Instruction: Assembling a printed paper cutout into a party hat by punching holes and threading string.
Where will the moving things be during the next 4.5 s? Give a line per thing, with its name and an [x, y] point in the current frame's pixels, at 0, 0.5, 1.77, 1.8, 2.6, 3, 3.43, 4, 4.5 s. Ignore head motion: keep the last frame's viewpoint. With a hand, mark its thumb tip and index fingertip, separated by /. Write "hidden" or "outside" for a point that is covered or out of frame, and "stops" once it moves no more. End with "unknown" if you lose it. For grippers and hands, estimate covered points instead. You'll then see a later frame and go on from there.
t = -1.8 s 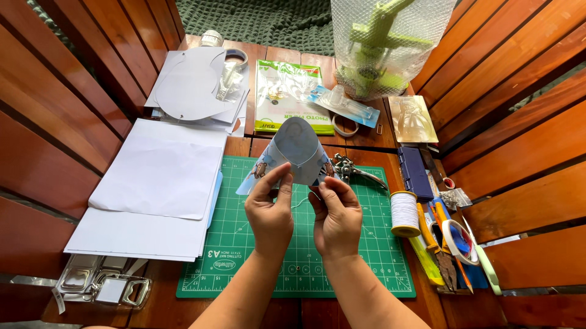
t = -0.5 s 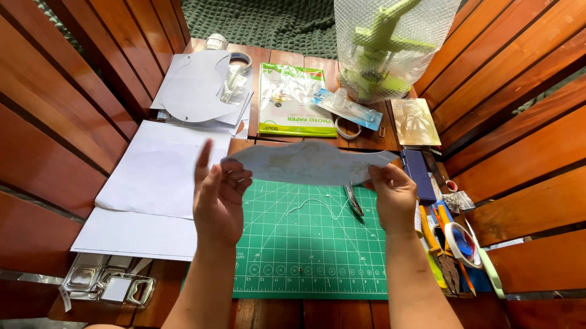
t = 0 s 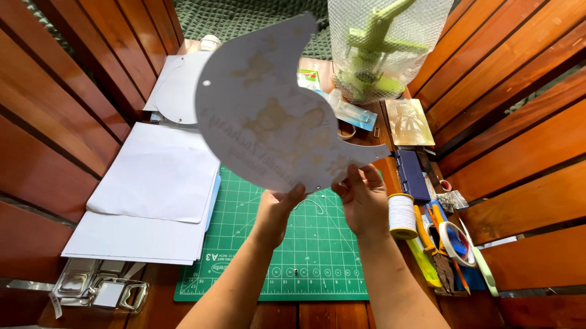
printed paper hat cutout: [270, 119] [265, 149] [275, 170] [277, 170] [275, 176] [274, 175] [269, 172] [273, 174] [273, 174]
green-handled scissors: [482, 262] hidden [431, 264] [410, 267] [333, 249] [334, 247] [332, 249] [333, 251] [332, 258]
piece of white elastic string: [317, 204] [318, 211] [306, 224] [305, 224] [300, 232] stops
left hand: [305, 188]/[304, 176] [284, 182]/[286, 186] [291, 187]/[294, 192] [290, 187]/[292, 193] [294, 198]/[293, 205] [295, 198]/[296, 206] [296, 199]/[295, 211] [297, 199]/[297, 211] [295, 198]/[301, 202]
right hand: [354, 169]/[357, 164] [441, 206]/[445, 196] [423, 260]/[411, 235] [403, 265]/[393, 238] [345, 246]/[320, 250] [345, 242]/[318, 249] [342, 245]/[317, 249] [346, 248]/[317, 252] [340, 255]/[318, 262]

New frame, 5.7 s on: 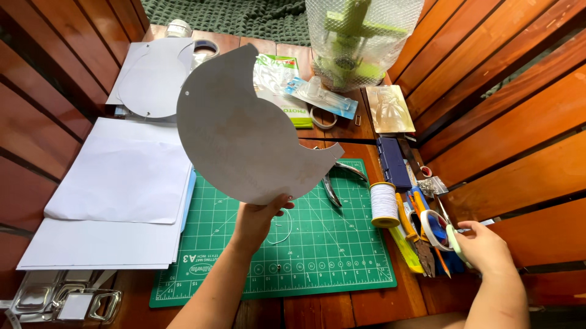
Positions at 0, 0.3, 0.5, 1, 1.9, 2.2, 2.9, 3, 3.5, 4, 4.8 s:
printed paper hat cutout: [243, 137] [244, 136] [264, 137] [285, 98] [241, 163] [254, 188] [273, 198] [261, 186] [258, 190] [260, 183] [264, 164]
piece of white elastic string: [288, 228] [289, 231] [285, 237] [271, 192] [301, 198] hidden hidden hidden hidden hidden hidden
small metal eyelet: [279, 268] [279, 268] [279, 268] [279, 268] [274, 265] hidden hidden hidden hidden hidden [281, 209]
left hand: [285, 196]/[287, 189] [290, 197]/[292, 189] [303, 202]/[303, 195] [228, 180]/[224, 171] [201, 182]/[197, 171] [213, 191]/[217, 190] [235, 214]/[238, 206] [240, 219]/[242, 202] [269, 217]/[262, 216] [281, 216]/[266, 208] [285, 199]/[273, 195]
right hand: [450, 232]/[456, 228] [425, 196]/[425, 183] [330, 200]/[336, 183] [362, 139]/[364, 133] [280, 268]/[273, 258] [280, 268]/[282, 268] [273, 271]/[274, 266] [274, 255]/[275, 249] [278, 230]/[282, 222] [288, 224]/[291, 222] [285, 206]/[288, 199]

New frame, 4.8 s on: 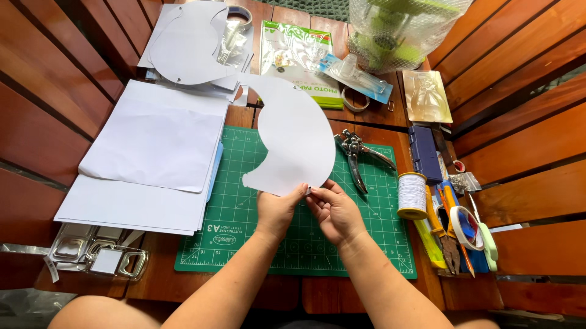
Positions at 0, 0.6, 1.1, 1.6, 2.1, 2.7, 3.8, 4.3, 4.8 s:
printed paper hat cutout: [295, 142] [296, 157] [290, 158] [276, 132] [296, 146] [261, 118] [284, 161] [282, 152] [272, 157]
piece of white elastic string: hidden hidden hidden [335, 152] [345, 149] [359, 144] [323, 179] [301, 155] [279, 165]
left hand: [314, 179]/[301, 175] [301, 191]/[303, 198] [296, 192]/[292, 191] [245, 196]/[243, 181] [221, 179]/[224, 167] [210, 170]/[207, 167] [248, 188]/[245, 177] [253, 192]/[246, 176] [248, 192]/[249, 179]
right hand: [312, 186]/[315, 179] [305, 198]/[318, 190] [297, 199]/[311, 187] [349, 163]/[365, 147] [349, 148]/[343, 136] [398, 210]/[397, 204] [323, 210]/[319, 212] [250, 188]/[247, 186] [283, 173]/[279, 169]

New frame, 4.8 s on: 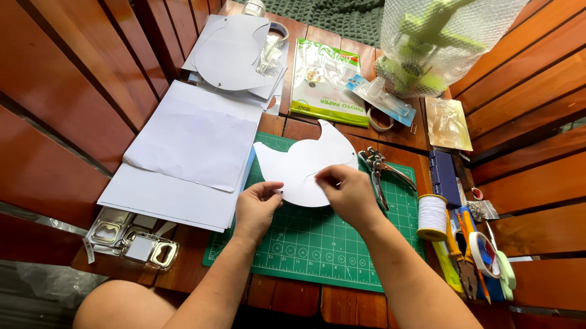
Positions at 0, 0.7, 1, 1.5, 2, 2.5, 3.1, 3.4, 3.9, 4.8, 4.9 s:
printed paper hat cutout: [307, 166] [320, 167] [320, 168] [321, 170] [320, 166] [306, 164] [303, 142] [315, 134] [323, 169] [329, 171] [328, 171]
piece of white elastic string: [316, 174] [342, 172] [338, 174] [339, 175] [351, 177] [344, 172] [314, 185] [322, 183] [335, 179] [334, 173] [334, 173]
small metal eyelet: hidden hidden hidden [287, 200] [285, 200] hidden hidden hidden [312, 128] hidden hidden
left hand: [280, 196]/[282, 185] [286, 205]/[291, 196] [286, 203]/[289, 195] [286, 204]/[289, 193] [284, 205]/[287, 190] [259, 190]/[256, 162] [257, 143]/[255, 136] [279, 127]/[290, 119] [307, 128]/[312, 114] [321, 136]/[325, 121] [320, 132]/[325, 119]
right hand: [319, 182]/[315, 178] [296, 198]/[293, 188] [313, 201]/[294, 191] [307, 201]/[301, 192] [304, 203]/[299, 194] [308, 199]/[304, 197] [331, 185]/[326, 183] [322, 186]/[319, 188] [327, 143]/[323, 141] [333, 126]/[331, 125] [333, 125]/[330, 124]

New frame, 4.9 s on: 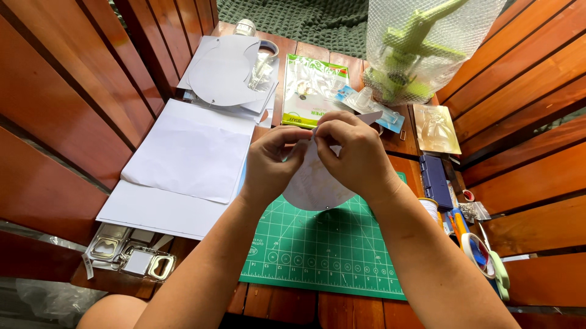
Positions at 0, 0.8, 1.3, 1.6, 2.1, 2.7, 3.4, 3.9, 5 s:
printed paper hat cutout: [316, 181] [329, 208] [323, 213] [321, 217] [321, 215] [320, 215] [319, 220] [325, 216] [322, 228]
piece of white elastic string: [320, 183] [320, 217] [319, 220] [319, 226] [318, 218] [317, 219] [328, 238] [327, 229] [329, 234]
left hand: [306, 144]/[310, 132] [296, 154]/[296, 146] [297, 165]/[293, 157] [296, 165]/[291, 161] [292, 171]/[288, 162] [296, 170]/[293, 163] [292, 165]/[283, 156] [297, 169]/[290, 158] [297, 178]/[292, 163]
right hand: [317, 138]/[314, 136] [304, 148]/[308, 146] [301, 154]/[305, 156] [301, 157]/[304, 162] [303, 162]/[302, 163] [302, 162]/[303, 169] [297, 166]/[294, 167] [307, 165]/[312, 172] [306, 171]/[298, 172]

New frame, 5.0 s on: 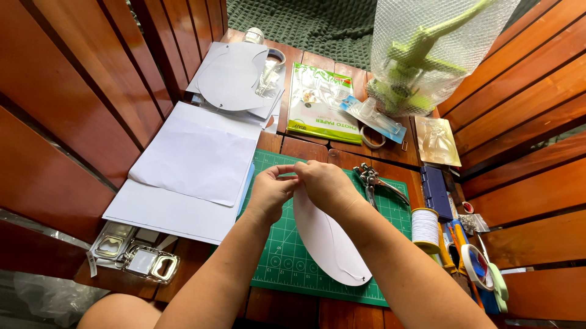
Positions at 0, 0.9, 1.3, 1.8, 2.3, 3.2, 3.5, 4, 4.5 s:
printed paper hat cutout: [325, 233] [334, 207] [333, 200] [304, 185] [297, 143] [308, 176] [304, 181] [303, 185] [340, 182]
metal eyelet punch pliers: [374, 183] [374, 183] [374, 183] [374, 183] [374, 185] [391, 182] [384, 182] [406, 168] [444, 163]
piece of white elastic string: [331, 239] hidden hidden [308, 221] [310, 215] [313, 204] [310, 217] [302, 214] hidden
small metal eyelet: hidden [296, 172] [290, 170] hidden hidden hidden hidden hidden [316, 149]
left hand: [302, 183]/[297, 168] [294, 174]/[287, 164] [290, 174]/[282, 162] [256, 165]/[241, 165] [240, 148]/[221, 156] [257, 165]/[241, 174] [254, 167]/[234, 177] [258, 162]/[236, 167] [312, 150]/[292, 151]
right hand: [311, 176]/[302, 177] [294, 188]/[292, 186] [286, 199]/[282, 200] [390, 200]/[397, 192] [371, 218]/[378, 217] [379, 172]/[394, 178] [378, 169]/[378, 176] [452, 148]/[423, 167] [496, 152]/[472, 120]

